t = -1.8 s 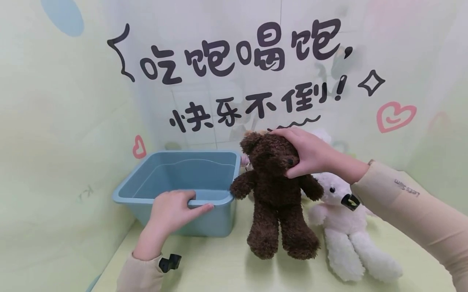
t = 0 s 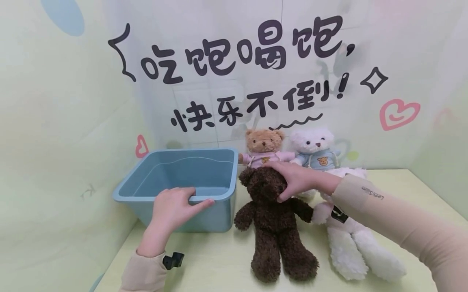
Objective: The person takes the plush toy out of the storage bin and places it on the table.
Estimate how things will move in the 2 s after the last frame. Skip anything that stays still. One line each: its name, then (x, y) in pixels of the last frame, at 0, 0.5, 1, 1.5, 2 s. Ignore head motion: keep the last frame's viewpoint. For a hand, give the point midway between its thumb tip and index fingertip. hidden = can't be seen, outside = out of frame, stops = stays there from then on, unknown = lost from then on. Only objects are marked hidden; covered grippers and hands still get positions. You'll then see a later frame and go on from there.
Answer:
right hand: (263, 181) (260, 171) (289, 148) (339, 142) (355, 139)

